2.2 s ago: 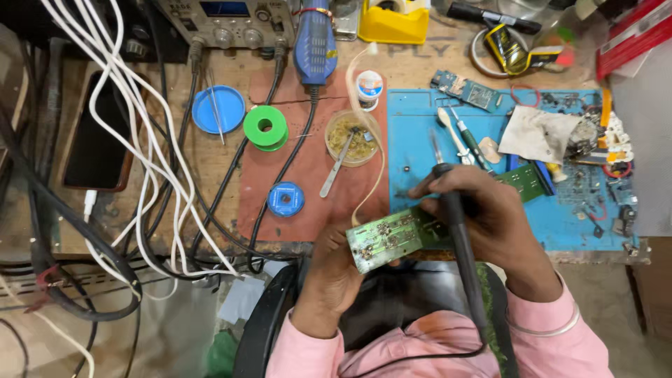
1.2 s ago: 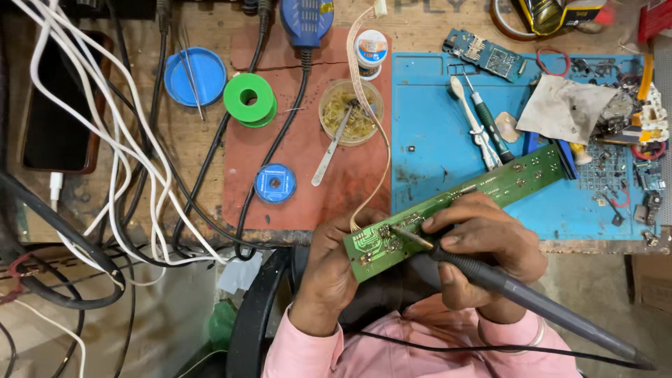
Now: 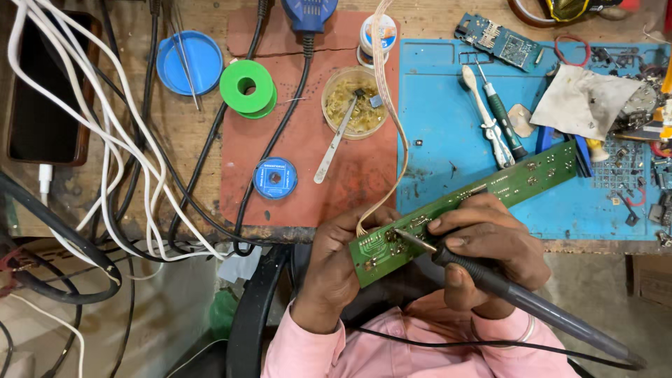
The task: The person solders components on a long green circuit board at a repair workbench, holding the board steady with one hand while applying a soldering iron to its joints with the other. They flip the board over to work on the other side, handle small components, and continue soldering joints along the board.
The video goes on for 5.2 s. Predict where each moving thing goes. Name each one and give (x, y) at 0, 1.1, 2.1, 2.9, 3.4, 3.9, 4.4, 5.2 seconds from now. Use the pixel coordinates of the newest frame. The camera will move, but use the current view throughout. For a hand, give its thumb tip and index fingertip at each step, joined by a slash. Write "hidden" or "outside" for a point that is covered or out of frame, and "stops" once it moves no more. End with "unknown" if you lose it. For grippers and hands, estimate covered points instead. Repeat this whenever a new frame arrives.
long green circuit board with ribbon cable: (462, 205) (458, 199) (460, 197) (462, 192) (461, 188) (458, 185) (457, 184) (455, 179)
soldering iron: (514, 294) (511, 288) (508, 282) (515, 287) (508, 280) (506, 271) (502, 272) (496, 270)
left hand: (371, 232)/(392, 220) (362, 230)/(389, 213) (368, 229)/(366, 191) (365, 231)/(372, 212) (365, 233)/(366, 213) (366, 227)/(361, 209) (367, 228)/(363, 210) (330, 219)/(353, 193)
right hand: (448, 263)/(461, 243) (432, 256)/(445, 234) (437, 254)/(448, 230) (450, 253)/(462, 238) (437, 247)/(454, 228) (432, 241)/(443, 215) (428, 237)/(441, 215) (413, 226)/(437, 207)

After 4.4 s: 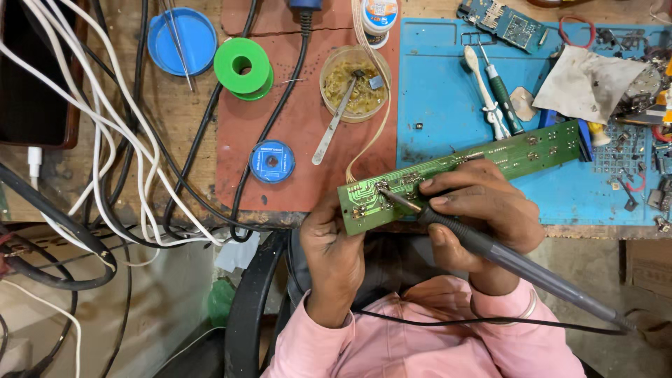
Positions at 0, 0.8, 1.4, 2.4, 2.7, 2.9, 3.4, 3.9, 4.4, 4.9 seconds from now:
long green circuit board with ribbon cable: (459, 169) (457, 164) (458, 164) (458, 163) (458, 166) (463, 171) (467, 172) (462, 168) (464, 172) (457, 183)
soldering iron: (504, 258) (498, 257) (496, 260) (499, 260) (502, 257) (512, 262) (512, 262) (510, 264) (508, 246) (532, 219)
left hand: (366, 215)/(361, 196) (327, 205)/(352, 178) (330, 206)/(352, 182) (328, 207)/(356, 182) (357, 206)/(364, 177) (362, 204)/(373, 171) (363, 207)/(378, 161) (354, 192)/(370, 151) (348, 193)/(363, 154) (370, 202)/(375, 149)
right hand: (428, 223)/(442, 200) (413, 212)/(438, 192) (412, 211)/(434, 194) (412, 211)/(435, 191) (432, 219)/(459, 197) (452, 228)/(473, 205) (439, 228)/(462, 206) (427, 221)/(447, 204) (463, 204)/(490, 182) (459, 183)/(476, 148)

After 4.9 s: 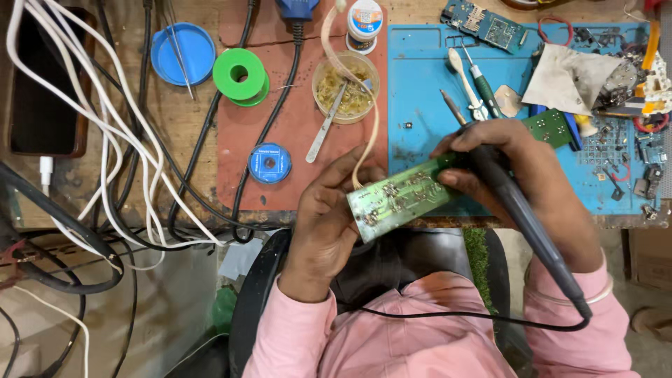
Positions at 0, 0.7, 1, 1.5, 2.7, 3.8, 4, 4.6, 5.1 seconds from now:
long green circuit board with ribbon cable: (446, 176) (480, 150) (463, 167) (465, 161) (450, 164) stops
soldering iron: (519, 208) (524, 208) (478, 230) (455, 238) (414, 250) (435, 242) (448, 243) (496, 246) (497, 254)
small black push-button switch: hidden hidden hidden hidden hidden hidden hidden (434, 223) (429, 237)
blue-handled wire cutters: (560, 120) (610, 91) (586, 142) (566, 171) stops
stained white cloth: (569, 80) (597, 69) (577, 74) (556, 80) stops
flat metal tweezers: (327, 122) (327, 122) (316, 116) stops
left hand: (363, 198)/(368, 148) (389, 193)/(418, 123) (372, 218)/(411, 180) (371, 225)/(397, 192) (364, 234)/(323, 180) (363, 218)/(334, 188) (365, 219)/(350, 204) (411, 237)/(399, 223) (412, 249)/(394, 240)
right hand: (448, 177)/(462, 142) (464, 176)/(511, 162) (431, 197)/(462, 195) (422, 220)/(439, 197) (379, 232)/(386, 220) (387, 207)/(423, 196) (400, 214)/(446, 196) (447, 225)/(456, 185) (442, 241)/(460, 194)

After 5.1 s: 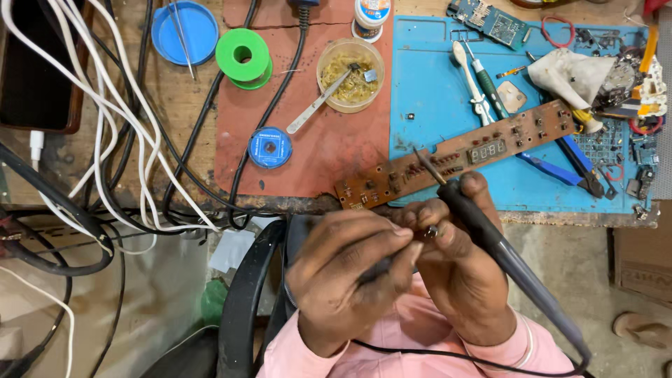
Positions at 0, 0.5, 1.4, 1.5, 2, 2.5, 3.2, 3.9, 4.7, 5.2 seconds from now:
long green circuit board with ribbon cable: (456, 159) (456, 159) (456, 159) (456, 159) (456, 159) (463, 149) (490, 136) (509, 133) stops
soldering iron: (500, 250) (495, 279) (500, 294) (504, 288) (492, 270) (422, 227) (482, 216) (535, 218) (532, 225) (522, 230)
small black push-button switch: (432, 231) (419, 254) (423, 255) (429, 249) hidden hidden hidden (459, 163) (459, 168) hidden
left hand: (415, 242)/(398, 230) (407, 267)/(407, 250) (406, 264)/(407, 251) (405, 264)/(408, 251) (343, 233)/(337, 239) (354, 216)/(353, 206) (388, 205)/(389, 177) (449, 220)/(436, 177) stops
right hand: (445, 234)/(464, 189) (439, 260)/(493, 236) (446, 257)/(510, 251) (451, 250)/(517, 248) (434, 225)/(496, 217) (376, 188)/(406, 186) (427, 170)/(488, 162) (479, 153)/(569, 161) (479, 161)/(569, 162) (475, 176)/(534, 172)

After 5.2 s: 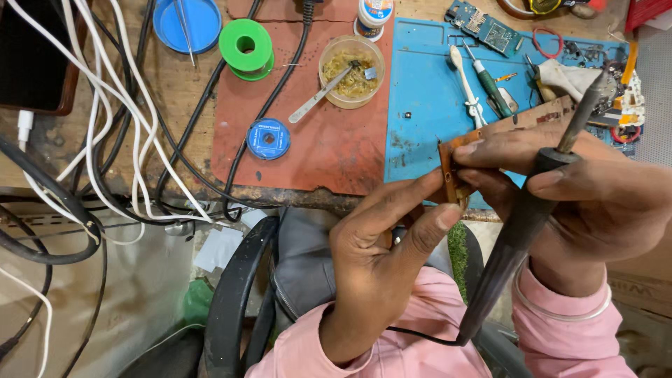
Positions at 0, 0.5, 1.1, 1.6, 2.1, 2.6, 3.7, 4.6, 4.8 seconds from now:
long green circuit board with ribbon cable: (509, 132) (501, 133) (480, 150) (479, 156) (479, 155) (488, 156) (466, 139) (455, 131) (452, 130)
soldering iron: (522, 223) (502, 214) (452, 219) (450, 225) (447, 222) (466, 230) (433, 198) (479, 237) (442, 232)
left hand: (450, 219)/(438, 178) (433, 209)/(421, 165) (369, 183)/(377, 185) (358, 181)/(362, 193) (353, 186)/(361, 197) (366, 220)/(348, 184) (362, 212)/(365, 200) (348, 198)/(364, 197) (350, 200)/(368, 198)
right hand: (477, 171)/(536, 165) (477, 156)/(536, 146) (433, 173)/(466, 170) (430, 182)/(462, 183) (432, 189)/(454, 205) (449, 197)/(481, 209) (440, 189)/(435, 172) (443, 219)/(466, 200) (394, 205)/(428, 199)

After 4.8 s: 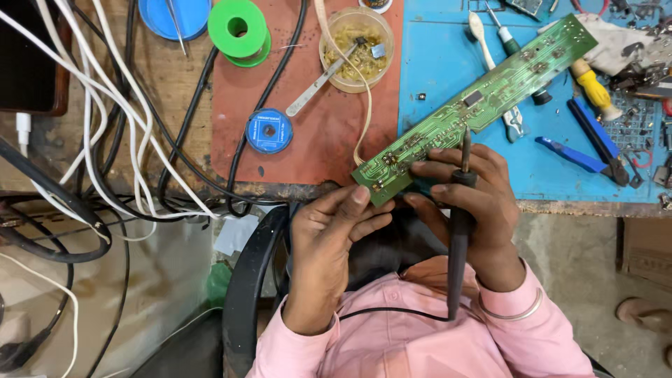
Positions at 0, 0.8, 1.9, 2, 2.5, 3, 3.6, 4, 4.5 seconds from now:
soldering iron: (460, 226) (458, 225) (445, 223) (439, 224) (435, 236) (430, 232) (433, 234) (432, 236) (428, 239)
left hand: (357, 191)/(378, 187) (361, 202)/(377, 194) (366, 210)/(368, 206) (366, 209)/(370, 204) (365, 220)/(376, 211) (365, 220)/(381, 218) stops
right hand: (406, 196)/(445, 190) (406, 196)/(444, 193) (403, 208)/(426, 196) (406, 209)/(422, 199) (411, 210)/(424, 200) (409, 215)/(426, 201) (411, 217)/(417, 206) stops

